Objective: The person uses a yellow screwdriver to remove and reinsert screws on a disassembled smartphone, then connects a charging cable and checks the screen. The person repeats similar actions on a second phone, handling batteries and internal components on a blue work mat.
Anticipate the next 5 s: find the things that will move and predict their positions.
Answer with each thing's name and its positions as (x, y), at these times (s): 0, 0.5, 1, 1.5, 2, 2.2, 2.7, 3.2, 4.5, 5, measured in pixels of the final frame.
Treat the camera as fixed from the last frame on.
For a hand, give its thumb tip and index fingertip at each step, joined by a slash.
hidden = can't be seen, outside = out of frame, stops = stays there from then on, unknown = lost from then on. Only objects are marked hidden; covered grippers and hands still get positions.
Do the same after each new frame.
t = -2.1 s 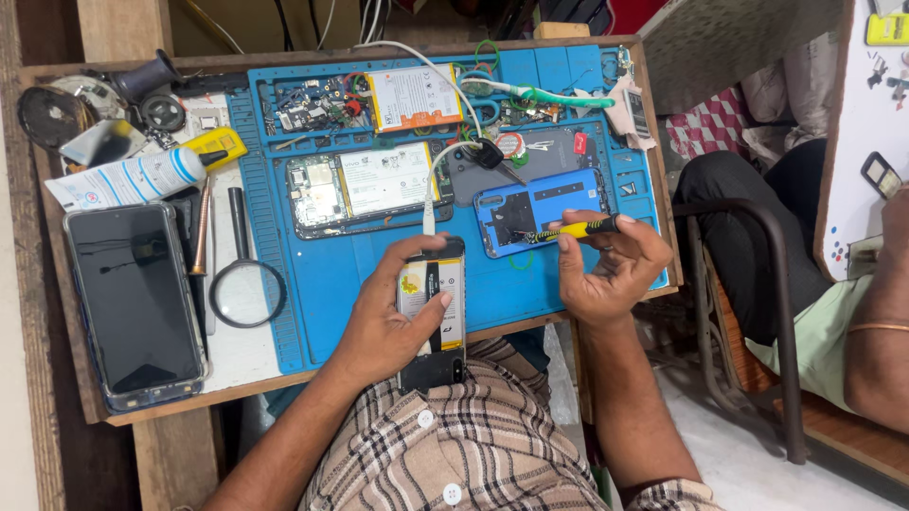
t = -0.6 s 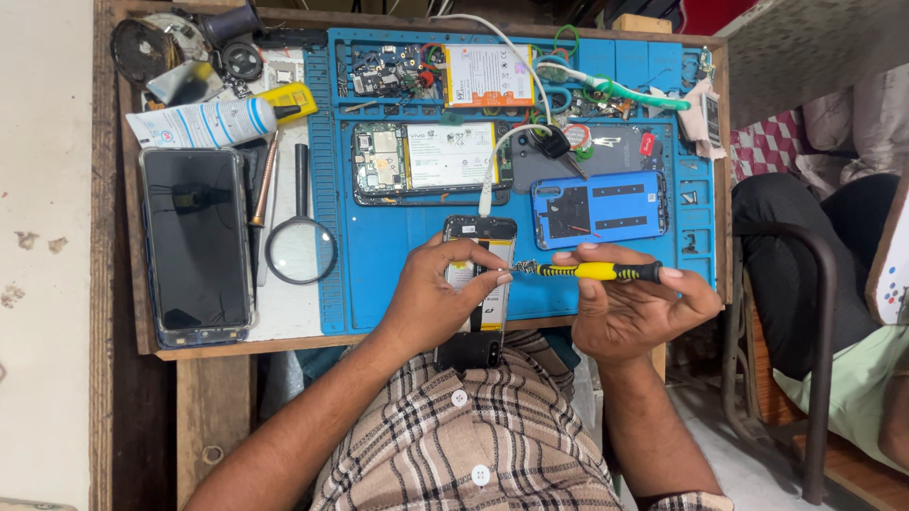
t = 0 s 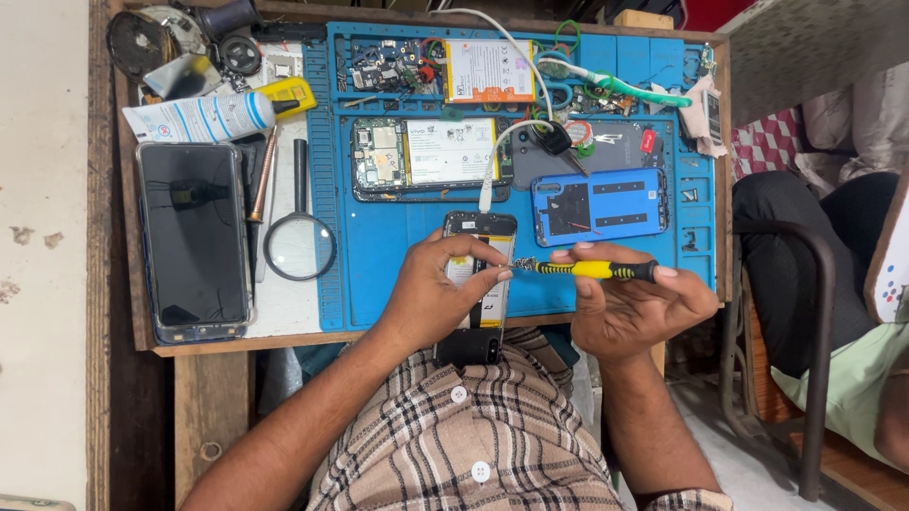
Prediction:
yellow and black screwdriver: (591, 268) (610, 263) (540, 251) (516, 250) (500, 247) (504, 241) (503, 242) (500, 248) (519, 242) (514, 245)
left hand: (507, 277)/(502, 268) (504, 276)/(505, 266) (506, 289)/(508, 279) (505, 290)/(502, 280) (498, 286)/(494, 263) (498, 290)/(498, 264) (502, 290)/(503, 262) (501, 291)/(501, 268) (499, 306)/(509, 291) (497, 303)/(504, 290)
right hand: (584, 275)/(647, 271) (604, 265)/(678, 262) (530, 264)/(591, 264) (507, 276)/(559, 255) (486, 266)/(535, 248) (476, 272)/(544, 237) (476, 267)/(543, 235) (482, 273)/(539, 249) (505, 263)/(562, 240) (496, 266)/(559, 245)

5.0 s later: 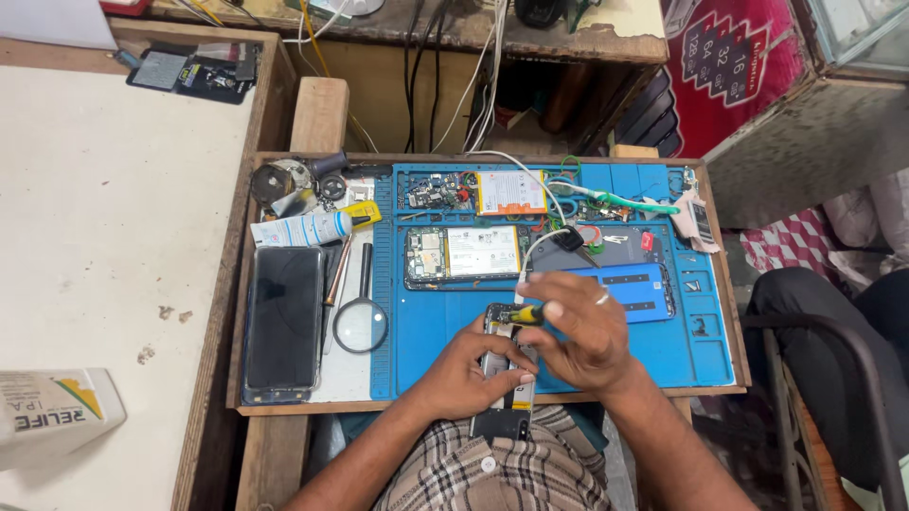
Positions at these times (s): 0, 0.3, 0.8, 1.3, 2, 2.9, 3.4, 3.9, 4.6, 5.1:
yellow and black screwdriver: (524, 315) (520, 317) (524, 315) (534, 312) (534, 318) (531, 317) (538, 318) (532, 321) (563, 307) (554, 317)
right hand: (515, 336)/(552, 309) (516, 336)/(544, 313) (521, 326)/(548, 310) (518, 325)/(558, 301) (516, 333)/(559, 312) (526, 335)/(560, 309) (524, 329)/(565, 311) (527, 333)/(559, 315) (558, 320)/(604, 301) (541, 327)/(581, 304)

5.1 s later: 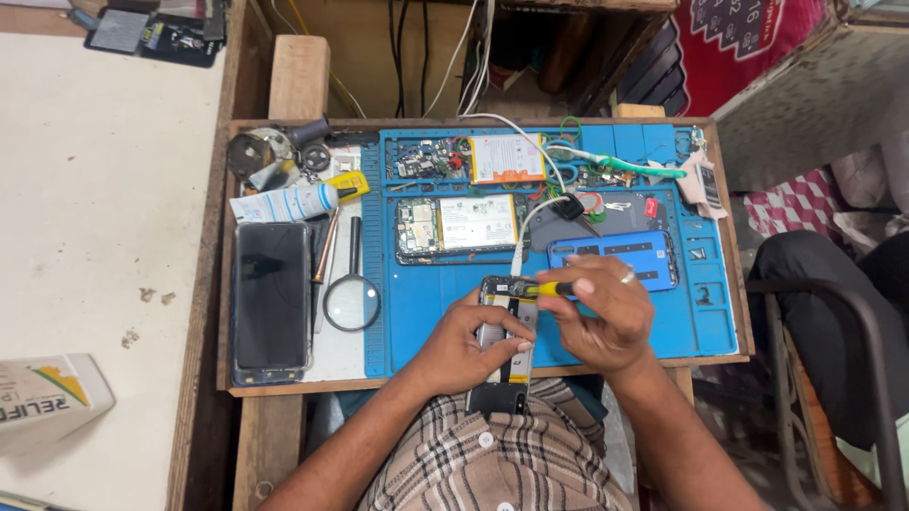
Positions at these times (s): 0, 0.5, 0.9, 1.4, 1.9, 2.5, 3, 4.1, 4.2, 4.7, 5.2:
yellow and black screwdriver: (547, 288) (542, 291) (548, 291) (551, 286) (548, 291) (542, 292) (541, 290) (548, 284) (548, 285) (549, 281) (605, 286)
left hand: (526, 351)/(528, 338) (526, 354)/(527, 341) (525, 353)/(527, 340) (525, 352)/(528, 337) (522, 339)/(524, 335) (520, 341)/(524, 330) (521, 340)/(524, 331) (522, 340)/(525, 329) (522, 340)/(525, 331) (524, 345)/(525, 335) (519, 333)/(523, 324)
right hand: (535, 299)/(575, 274) (534, 303)/(571, 283) (529, 305)/(581, 281) (534, 299)/(586, 280) (526, 300)/(581, 284) (525, 299)/(572, 285) (524, 301)/(571, 284) (538, 292)/(578, 278) (540, 294)/(579, 281) (539, 293)/(579, 274) (609, 274)/(615, 231)

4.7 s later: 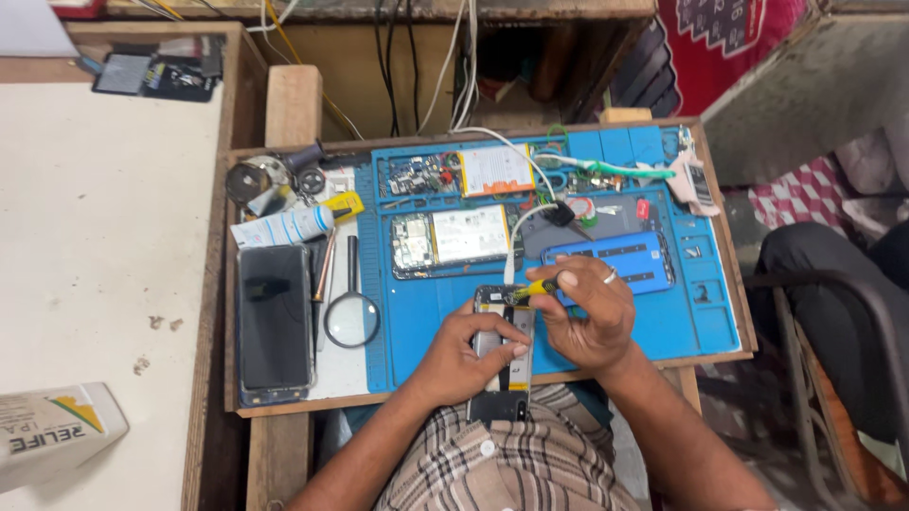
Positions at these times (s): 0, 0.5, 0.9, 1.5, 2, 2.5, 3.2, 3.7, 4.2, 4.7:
black smartphone with exposed battery: (500, 352) (497, 350) (497, 351) (497, 354) (495, 355) (485, 358) (482, 358) (482, 357) (481, 361) (523, 258)
yellow and black screwdriver: (537, 287) (599, 289) (564, 339) (525, 329) (595, 285) (579, 301) (558, 315) (563, 314) (539, 363) (591, 299)
white charging cable: (550, 186) (550, 186) (550, 186) (550, 186) (550, 186) (550, 186) (550, 186) (550, 186) (550, 186) (519, 187)
left hand: (522, 352)/(522, 342) (516, 341)/(520, 331) (512, 328)/(513, 325) (506, 321)/(514, 317) (501, 326)/(518, 308) (480, 317)/(478, 264) (480, 304)/(493, 297) (478, 301)/(490, 288) (471, 290)/(492, 270) (486, 319)/(490, 290)
right hand: (529, 299)/(564, 278) (601, 277)/(605, 233) (522, 342)/(521, 320) (514, 338)/(516, 318) (579, 282)/(590, 270) (545, 298)/(553, 293) (525, 312)/(526, 301) (529, 309)/(525, 296) (526, 330)/(514, 310) (536, 293)/(546, 286)

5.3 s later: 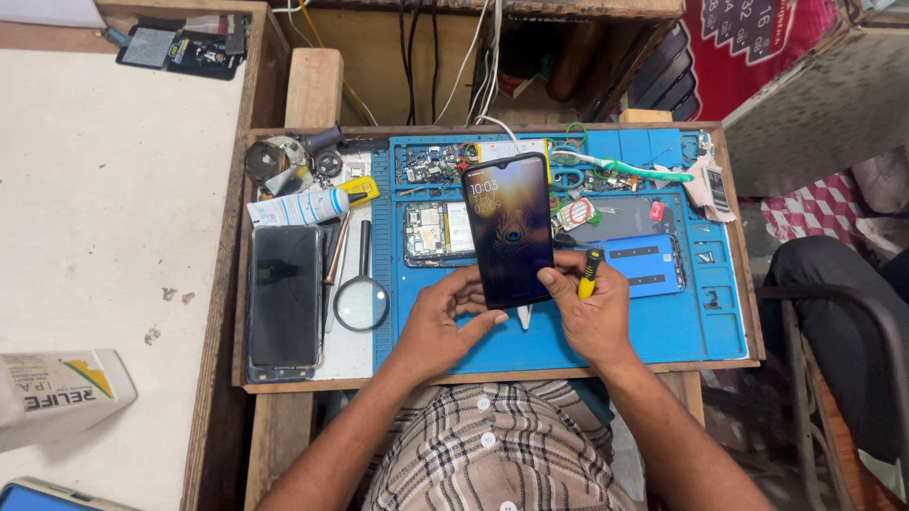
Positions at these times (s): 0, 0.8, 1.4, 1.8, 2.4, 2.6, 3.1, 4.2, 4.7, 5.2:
black smartphone with exposed battery: (510, 231) (499, 231) (430, 293) (424, 310) (440, 304) (440, 300) (477, 256) (546, 215) stops
yellow and black screwdriver: (588, 278) (583, 282) (532, 366) (529, 343) (525, 341) (525, 340) (559, 312) (586, 286) (582, 291) (582, 295)
white charging cable: (524, 315) (548, 223) (559, 221) (556, 218) (551, 206) (551, 203) (554, 202) (509, 125) stops
left hand: (501, 318)/(501, 272) (502, 315)/(496, 270) (489, 339)/(463, 247) (472, 354)/(464, 265) (500, 352)/(471, 280) (501, 352)/(474, 279) (539, 322)/(488, 248) (571, 285)/(510, 212) (565, 281)/(510, 219) (567, 287)/(511, 220)
right hand: (542, 271)/(544, 260) (549, 276)/(548, 257) (497, 334)/(498, 315) (509, 328)/(498, 302) (502, 346)/(489, 298) (495, 345)/(491, 298) (523, 321)/(513, 284) (572, 298)/(560, 305) (567, 298)/(567, 319) (571, 304)/(567, 324)

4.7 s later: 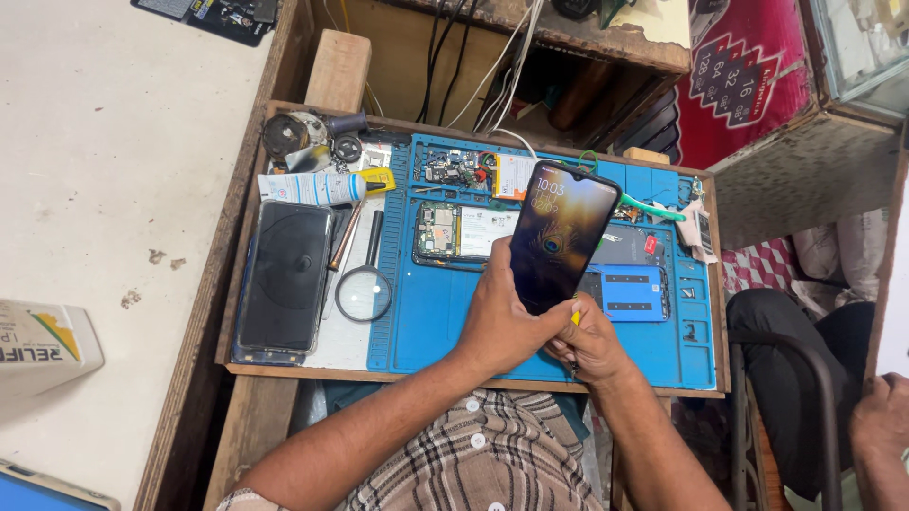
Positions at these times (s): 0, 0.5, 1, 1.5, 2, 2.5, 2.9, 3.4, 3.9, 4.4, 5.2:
black smartphone with exposed battery: (560, 238) (560, 242) (566, 242) (572, 246) (569, 248) (573, 248) (580, 243) (555, 240) (553, 239) (551, 243) (516, 242)
yellow and black screwdriver: (575, 317) (577, 320) (576, 323) (579, 325) (577, 326) (575, 329) (589, 309) (593, 313) (592, 313) (595, 324) (578, 339)
white charging cable: (530, 149) (529, 148) (535, 156) (538, 156) (537, 159) (537, 156) (543, 168) (534, 332) (535, 332) (541, 336) (575, 230)
left hand: (571, 305)/(525, 237) (572, 311)/(526, 239) (576, 312)/(535, 245) (579, 313)/(538, 242) (577, 317)/(538, 243) (578, 318)/(536, 236) (539, 289)/(548, 228) (529, 300)/(535, 243) (530, 302)/(535, 247) (533, 306)/(538, 250) (553, 318)/(514, 232)
right hand: (562, 322)/(556, 342) (567, 328)/(556, 347) (561, 326)/(533, 290) (559, 328)/(528, 298) (560, 333)/(534, 293) (565, 330)/(528, 298) (569, 310)/(549, 311) (570, 309)/(552, 315) (568, 310)/(549, 316) (547, 328)/(548, 305) (534, 330)/(550, 299)

